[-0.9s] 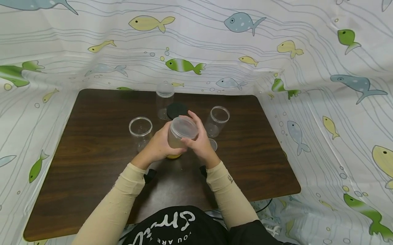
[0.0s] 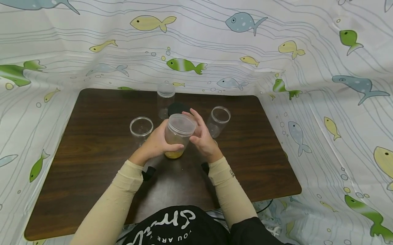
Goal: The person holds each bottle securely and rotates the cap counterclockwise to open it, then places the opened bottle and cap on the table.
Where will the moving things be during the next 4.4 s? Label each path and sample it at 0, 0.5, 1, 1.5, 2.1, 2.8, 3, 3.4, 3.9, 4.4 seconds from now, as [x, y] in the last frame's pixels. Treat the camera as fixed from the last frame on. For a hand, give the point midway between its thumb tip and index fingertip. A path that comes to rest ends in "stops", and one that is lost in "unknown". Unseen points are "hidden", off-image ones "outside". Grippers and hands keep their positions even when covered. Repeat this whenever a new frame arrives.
short clear plastic jar: [179, 134] [175, 126] [176, 127] [179, 134] [180, 140] [175, 129] [176, 130] [180, 138] stops
clear plastic lid: [182, 124] [177, 116] [179, 118] [184, 125] [185, 129] [178, 119] [179, 120] [185, 129] [186, 129] [191, 125]
left hand: [177, 133] [171, 125] [172, 127] [177, 134] [179, 139] [172, 128] [173, 129] [178, 136] stops
right hand: [187, 122] [188, 124] [185, 124] [181, 122] [186, 123] [190, 129] [189, 128] [186, 126] [186, 130] [192, 122]

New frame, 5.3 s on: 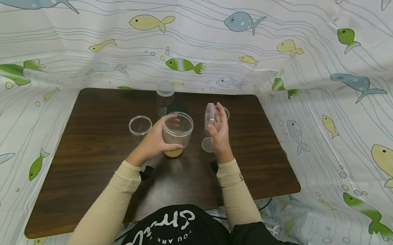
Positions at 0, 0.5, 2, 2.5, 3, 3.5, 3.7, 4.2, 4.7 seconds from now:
short clear plastic jar: [177, 132] [172, 127] [94, 111] [102, 121] [108, 127] [114, 131] [116, 133] stops
clear plastic lid: [210, 117] [203, 123] [190, 138] [189, 140] stops
left hand: [176, 131] [170, 127] [94, 111] [99, 121] [104, 127] [110, 131] [112, 133] stops
right hand: [211, 112] [201, 119] [186, 137] [184, 139] stops

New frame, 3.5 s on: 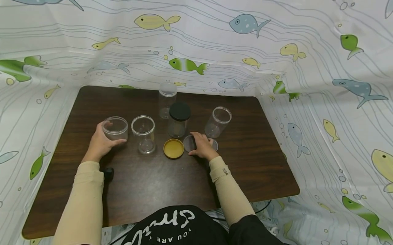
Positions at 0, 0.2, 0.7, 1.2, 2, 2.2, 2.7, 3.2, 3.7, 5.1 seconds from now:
tall clear plastic jar: [178, 125] [178, 125] [178, 125] [178, 125] [178, 125] [178, 124] [178, 123] [183, 118] [175, 115] [176, 124]
black lid with white liner: [180, 112] [180, 112] [180, 112] [180, 112] [180, 112] [180, 111] [180, 110] [184, 102] [171, 100] [174, 108]
left hand: [111, 130] [113, 133] [114, 134] [114, 134] [114, 134] [114, 134] [112, 134] [92, 122] [122, 100] [171, 106]
right hand: [186, 143] [186, 143] [186, 142] [186, 143] [181, 124] [177, 121] [178, 119] [181, 114] [173, 113] [172, 122]

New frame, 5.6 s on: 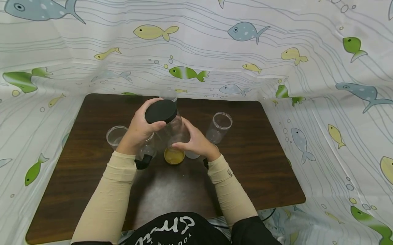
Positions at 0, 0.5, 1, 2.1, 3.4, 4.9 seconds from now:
tall clear plastic jar: [171, 129] [172, 126] [172, 126] [174, 137] [174, 134] [173, 127]
left hand: [161, 109] [161, 107] [157, 104] [161, 114] [152, 105] [160, 109]

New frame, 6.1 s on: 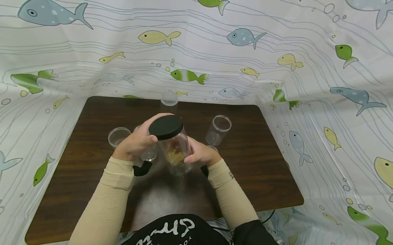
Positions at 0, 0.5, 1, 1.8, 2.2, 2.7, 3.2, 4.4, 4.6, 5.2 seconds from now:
tall clear plastic jar: [175, 149] [175, 129] [175, 129] [174, 154] [177, 140] [176, 134] [177, 143] [175, 137] [176, 135] [181, 126]
black lid with white liner: [166, 127] [166, 113] [168, 112] [164, 132] [169, 120] [168, 117] [174, 120] [169, 117] [169, 116] [158, 112]
left hand: [162, 126] [164, 112] [161, 112] [161, 130] [164, 119] [164, 116] [165, 116] [166, 116] [165, 115] [157, 110]
right hand: [170, 147] [172, 132] [172, 132] [170, 154] [173, 138] [174, 135] [173, 144] [171, 136] [171, 135] [178, 131]

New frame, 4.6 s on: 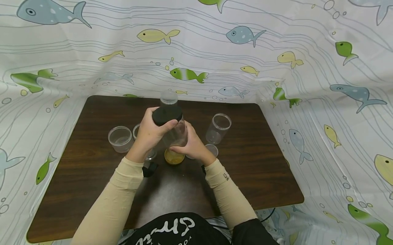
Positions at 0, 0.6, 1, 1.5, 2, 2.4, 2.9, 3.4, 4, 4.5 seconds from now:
tall clear plastic jar: [175, 134] [181, 125] [189, 123] [194, 123] stops
black lid with white liner: [168, 114] [157, 110] [148, 108] [142, 108] [132, 107] [125, 106] [107, 117] [91, 136] [100, 145] [100, 145]
left hand: [164, 114] [156, 108] [146, 104] [136, 106] [131, 102] [121, 102] [103, 111] [85, 132] [95, 143] [95, 145]
right hand: [171, 133] [177, 129] [185, 125] [190, 126] [192, 127] stops

